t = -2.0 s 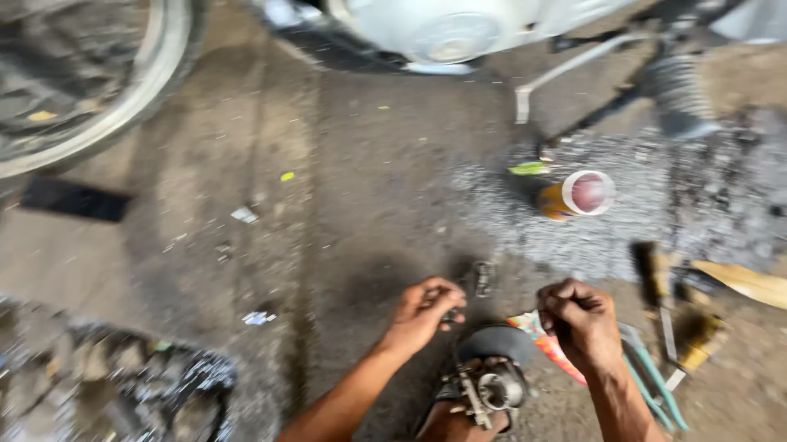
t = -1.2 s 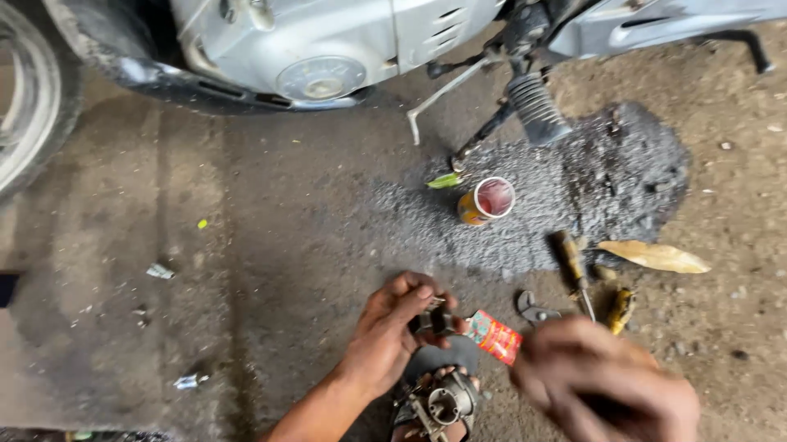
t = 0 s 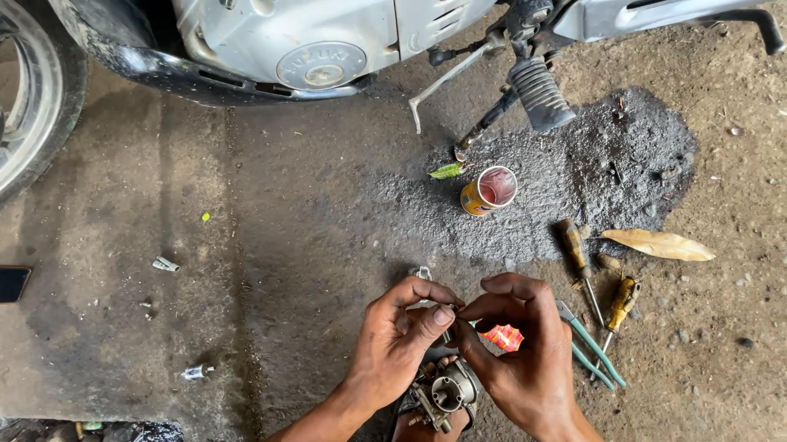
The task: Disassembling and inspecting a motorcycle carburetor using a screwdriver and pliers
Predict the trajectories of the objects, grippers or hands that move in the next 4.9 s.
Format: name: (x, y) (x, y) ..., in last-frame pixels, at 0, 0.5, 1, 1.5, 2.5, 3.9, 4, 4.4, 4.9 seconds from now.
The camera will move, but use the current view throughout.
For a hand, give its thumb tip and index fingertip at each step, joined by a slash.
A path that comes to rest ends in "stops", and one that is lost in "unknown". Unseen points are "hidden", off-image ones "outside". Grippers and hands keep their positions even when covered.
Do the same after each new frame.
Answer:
metal carburetor body with black hose: (445, 395) (445, 395) (443, 395) (443, 389) (523, 325) (493, 332) (485, 329) (485, 329) (478, 335)
black carburetor float: (440, 322) (439, 325) (412, 318) (411, 332) (453, 391) (503, 366) hidden hidden hidden
left hand: (452, 312)/(451, 306) (453, 322)/(446, 306) (441, 351)/(419, 303) (441, 360)/(418, 302) outside/(485, 351) (560, 429)/(533, 347) (563, 402)/(540, 352) (562, 411)/(551, 379) (552, 411)/(543, 351)
right hand: (456, 332)/(490, 293) (456, 336)/(490, 302) (475, 428)/(439, 338) (461, 417)/(426, 370) (492, 363)/(515, 278) (493, 390)/(500, 286) (481, 370)/(492, 284) (498, 371)/(485, 304) (459, 381)/(491, 287)

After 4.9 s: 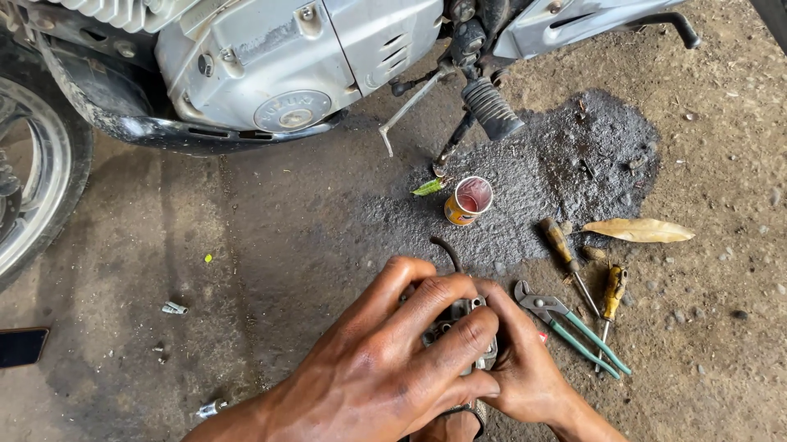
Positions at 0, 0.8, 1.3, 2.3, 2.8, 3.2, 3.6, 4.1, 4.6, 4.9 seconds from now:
metal carburetor body with black hose: (465, 331) (465, 338) (460, 342) (467, 346) (471, 356) (467, 358) (464, 357) (460, 354) (459, 344) (453, 341)
black carburetor float: hidden (455, 357) (456, 355) (462, 361) (466, 379) (460, 382) (457, 378) (450, 350) (444, 325) (458, 347)
left hand: (503, 370)/(487, 319) (490, 386)/(477, 310) (493, 404)/(469, 303) (507, 403)/(475, 312) (498, 414)/(484, 326) (501, 410)/(485, 329) (501, 404)/(483, 332) (458, 368)/(465, 341) (457, 360)/(481, 342) (485, 420)/(437, 282)
right hand: (447, 374)/(466, 283) (449, 368)/(458, 285) (450, 380)/(461, 287) (453, 388)/(466, 287) (454, 395)/(467, 297) (461, 389)/(465, 302) (456, 383)/(456, 295) (455, 377)/(457, 299) (453, 375)/(470, 301) (459, 384)/(509, 315)

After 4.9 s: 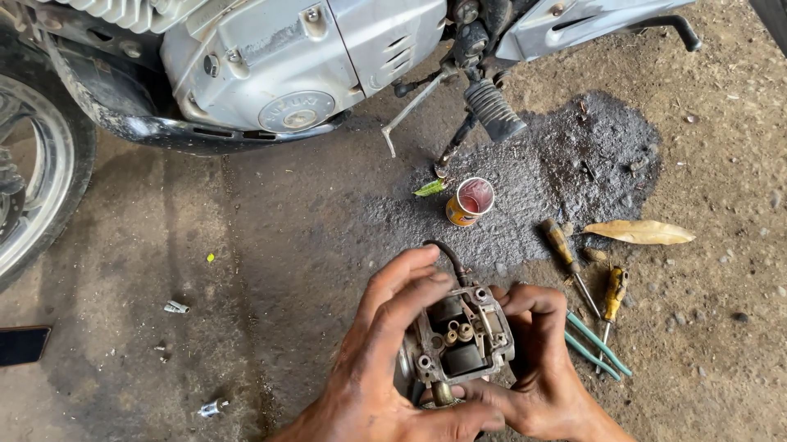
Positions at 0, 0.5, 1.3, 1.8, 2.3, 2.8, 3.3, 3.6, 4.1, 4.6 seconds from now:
metal carburetor body with black hose: (456, 341) (447, 344) (447, 352) (445, 357) (440, 349) (437, 358) (442, 363) (443, 366) (448, 361) (468, 355)
black carburetor float: (461, 347) (454, 354) (453, 364) (455, 372) (442, 364) (440, 371) (446, 378) (448, 381) (453, 373) (473, 359)
left hand: (490, 420)/(442, 282) (471, 388)/(438, 277) (467, 402)/(441, 298) (463, 406)/(446, 310) (447, 390)/(437, 312) (436, 389)/(439, 313) (441, 410)/(436, 320) (449, 425)/(441, 320) (439, 411)/(435, 315) outside/(457, 347)
right hand: (462, 385)/(512, 316) (483, 386)/(489, 328) (487, 399)/(492, 337) (486, 399)/(499, 349) (483, 400)/(480, 343) (477, 403)/(488, 340) (481, 403)/(481, 336) (482, 406)/(486, 349) (487, 403)/(494, 350) (492, 398)/(524, 341)

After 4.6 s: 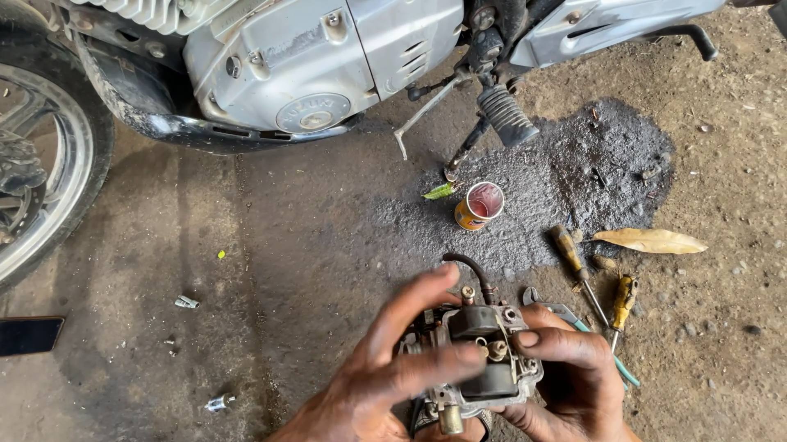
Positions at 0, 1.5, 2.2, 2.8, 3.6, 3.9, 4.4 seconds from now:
metal carburetor body with black hose: (480, 361) (471, 362) (470, 363) (470, 361) (456, 364) (457, 367) (457, 371)
black carburetor float: (484, 366) (474, 323) (474, 328) (474, 325) (456, 339) (458, 346) (459, 349)
left hand: outside/(473, 353) (466, 419)/(458, 319) (464, 423)/(467, 335) (461, 418)/(472, 331) (444, 363)/(438, 314) (445, 376)/(453, 318) (441, 376)/(446, 310)
right hand: (501, 405)/(535, 350) (488, 388)/(505, 310) (489, 390)/(506, 311) (490, 388)/(507, 311) (476, 403)/(492, 327) (477, 409)/(494, 331) (478, 410)/(495, 333)

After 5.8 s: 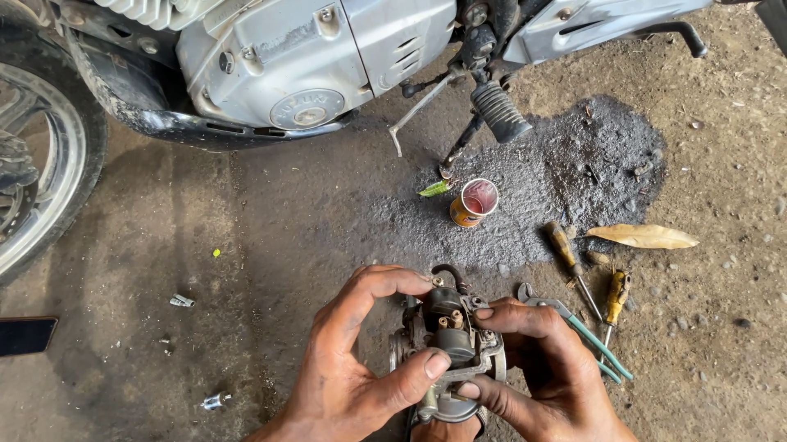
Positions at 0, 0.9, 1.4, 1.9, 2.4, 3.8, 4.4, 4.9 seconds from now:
metal carburetor body with black hose: (450, 357) (453, 359) (451, 360) (451, 362) (450, 363) (449, 327) hidden hidden
black carburetor float: (451, 336) (454, 341) (450, 335) (447, 328) (446, 330) (477, 276) hidden hidden
left hand: (434, 355)/(424, 291) (430, 364)/(433, 296) (425, 354)/(423, 289) (421, 342)/(417, 277) (424, 345)/(416, 273) (480, 413)/(448, 244) unknown
right hand: (471, 398)/(487, 324) (476, 399)/(489, 325) (474, 399)/(486, 326) (468, 391)/(478, 319) (465, 390)/(478, 319) (470, 361)/(496, 277) unknown

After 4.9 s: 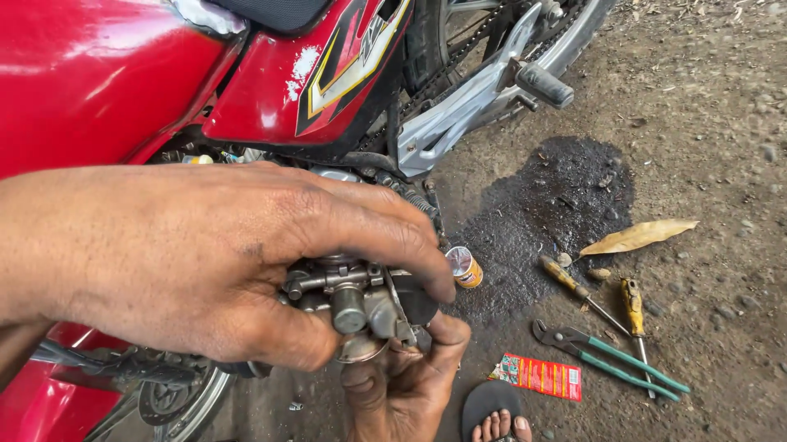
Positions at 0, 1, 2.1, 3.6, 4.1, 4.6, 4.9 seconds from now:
metal carburetor body with black hose: (350, 301) (332, 307) (433, 400) (423, 434) (424, 437) stops
black carburetor float: (414, 301) (392, 283) (425, 385) (424, 415) (425, 417) stops
screwdriver with worn brown-yellow handle: (572, 285) (572, 285) (572, 285) (444, 318) (441, 327) (440, 329) (435, 330)
left hand: (317, 340)/(446, 299) (319, 353)/(425, 233) (438, 413)/(436, 374) outside/(433, 410) outside/(433, 409) outside/(438, 411) outside/(441, 412)
right hand: (364, 359)/(429, 321) (374, 375)/(433, 304) (469, 346)/(465, 344) (430, 329)/(436, 271) (424, 337)/(427, 282) (429, 324)/(427, 289) (433, 316)/(419, 287)

